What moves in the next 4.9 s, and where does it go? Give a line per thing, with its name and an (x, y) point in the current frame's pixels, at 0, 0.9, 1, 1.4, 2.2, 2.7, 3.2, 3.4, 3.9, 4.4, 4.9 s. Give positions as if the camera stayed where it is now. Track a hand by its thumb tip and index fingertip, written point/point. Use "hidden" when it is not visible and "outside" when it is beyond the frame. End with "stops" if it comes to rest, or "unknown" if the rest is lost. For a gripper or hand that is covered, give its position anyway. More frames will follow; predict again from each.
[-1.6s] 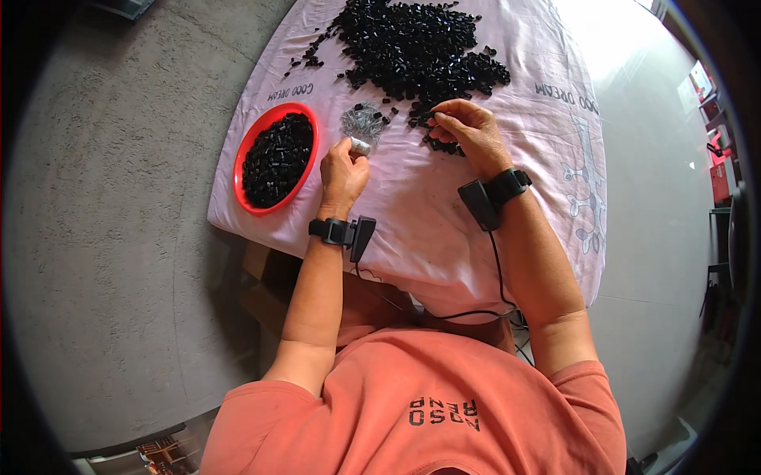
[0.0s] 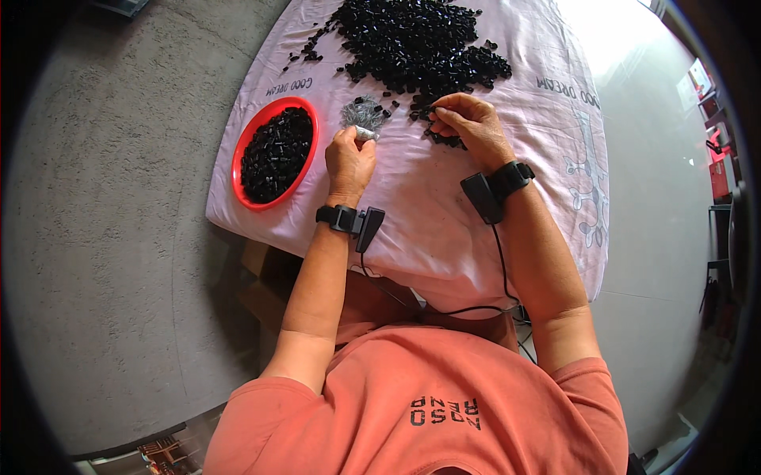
small black plastic piece: hidden (433, 110) (432, 109) (433, 110) (433, 110) (432, 110) (432, 109) (434, 109) (434, 109) (431, 109) (472, 136)
left hand: (369, 141)/(361, 139) (372, 138)/(364, 137) (372, 137)/(363, 137) (371, 134)/(368, 134) (380, 139)/(379, 134) (377, 142)/(380, 130) (369, 141)/(367, 135) (381, 146)/(372, 145) (381, 127)/(382, 122) (392, 116)/(393, 112) (396, 123)/(403, 116)

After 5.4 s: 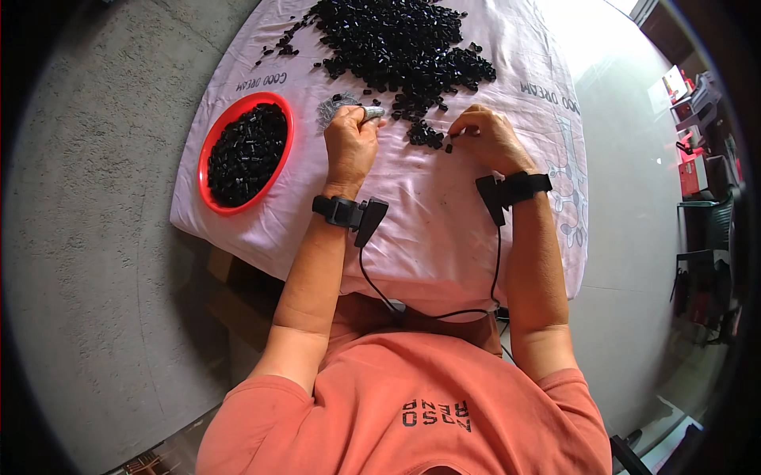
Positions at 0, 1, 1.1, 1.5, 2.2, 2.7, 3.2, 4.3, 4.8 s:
small black plastic piece: (453, 134) (418, 121) (436, 106) (456, 109) (428, 118) (421, 121) (415, 127) (417, 124) (415, 121)
left hand: (372, 119)/(375, 116) (382, 120)/(386, 113) (380, 119)/(383, 113) (390, 132)/(389, 124) (403, 115)/(404, 110) (410, 116)/(412, 104) (410, 121)/(413, 104) (409, 113)/(410, 111) (409, 118)/(406, 117)
right hand: (459, 141)/(454, 133) (427, 117)/(422, 118) (444, 105)/(438, 102) (461, 107)/(455, 104) (435, 118)/(429, 114) (429, 120)/(422, 115) (420, 128)/(415, 127) (421, 126)/(417, 127) (421, 126)/(413, 122)

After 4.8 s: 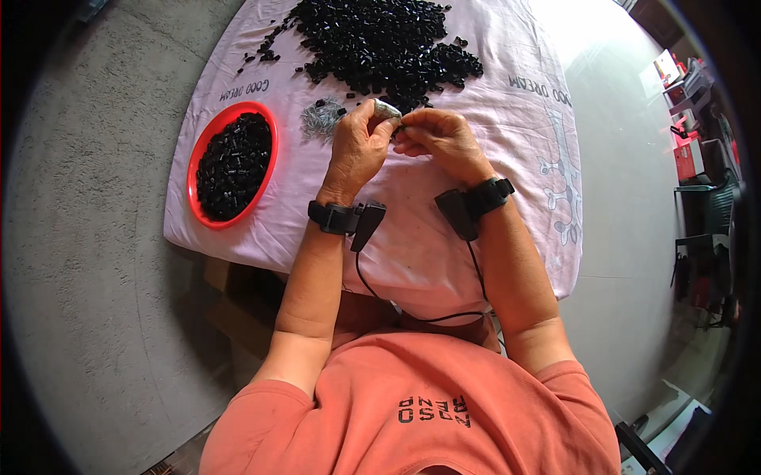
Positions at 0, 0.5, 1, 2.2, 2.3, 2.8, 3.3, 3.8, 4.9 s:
small black plastic piece: (401, 123) (402, 127) (402, 128) (431, 103) (431, 103) (425, 106) (419, 108) (413, 111) (397, 125)
tiny metal spring: (398, 119) (390, 116) (396, 122) hidden hidden hidden hidden (386, 138) (391, 122)
left hand: (394, 121)/(391, 120) (387, 114)/(383, 113) (394, 119)/(387, 118) (383, 135)/(385, 122) (384, 136)/(386, 122) (386, 144)/(380, 139) (391, 150)/(382, 141) (384, 140)/(385, 132) (388, 121)/(390, 115)
right hand: (407, 128)/(399, 124) (411, 125)/(402, 121) (409, 127)/(400, 123) (439, 101)/(432, 101) (439, 100)/(432, 101) (430, 105)/(425, 105) unknown

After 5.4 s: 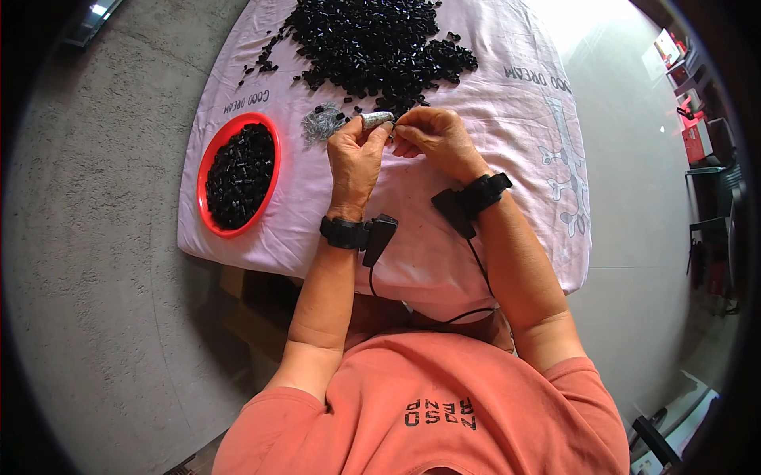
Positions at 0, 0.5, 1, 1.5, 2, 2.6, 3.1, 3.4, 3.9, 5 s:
small black plastic piece: (394, 126) (396, 125) (396, 125) (395, 124) (399, 123) (397, 124) (398, 120) (387, 119) (340, 124) hidden
left hand: (387, 124)/(388, 120) (386, 125)/(389, 119) (387, 127)/(390, 122) (392, 134)/(393, 123) (398, 136)/(394, 119) (395, 134)/(393, 121) (400, 127)/(399, 116) (388, 124)/(383, 112) (334, 131)/(328, 125) (390, 137)/(384, 131)
right hand: (399, 127)/(394, 130) (399, 129)/(396, 121) (398, 132)/(397, 122) (399, 130)/(400, 117) (406, 123)/(403, 112) (404, 123)/(394, 115) (407, 119)/(396, 116) (425, 101)/(415, 101) (422, 119)/(419, 114) (422, 118)/(422, 112)

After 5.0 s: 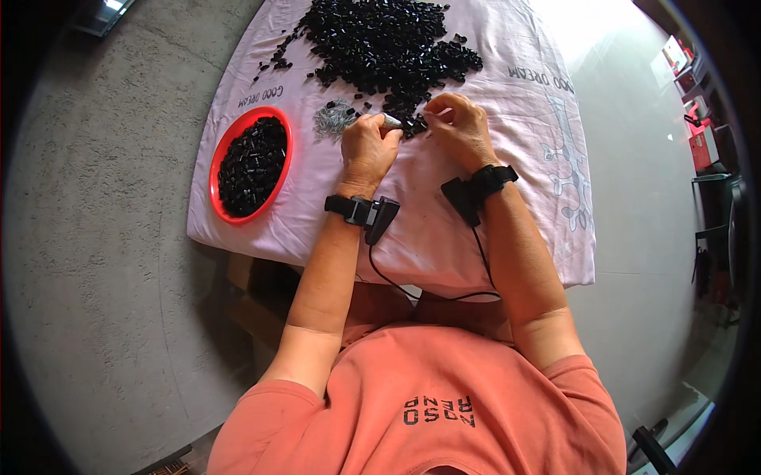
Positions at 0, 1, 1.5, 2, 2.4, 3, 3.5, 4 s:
left hand: (399, 132)/(393, 127) (334, 144)/(333, 141) (350, 146)/(342, 148) (382, 133)/(381, 129) (390, 133)/(389, 124) (390, 133)/(388, 122) (393, 131)/(392, 120) (405, 114)/(401, 108)
right hand: (430, 115)/(429, 109) (412, 128)/(404, 126) (412, 126)/(403, 125) (408, 133)/(400, 130) (405, 138)/(399, 136) (406, 136)/(398, 134) (405, 138)/(398, 136) (417, 122)/(412, 125)

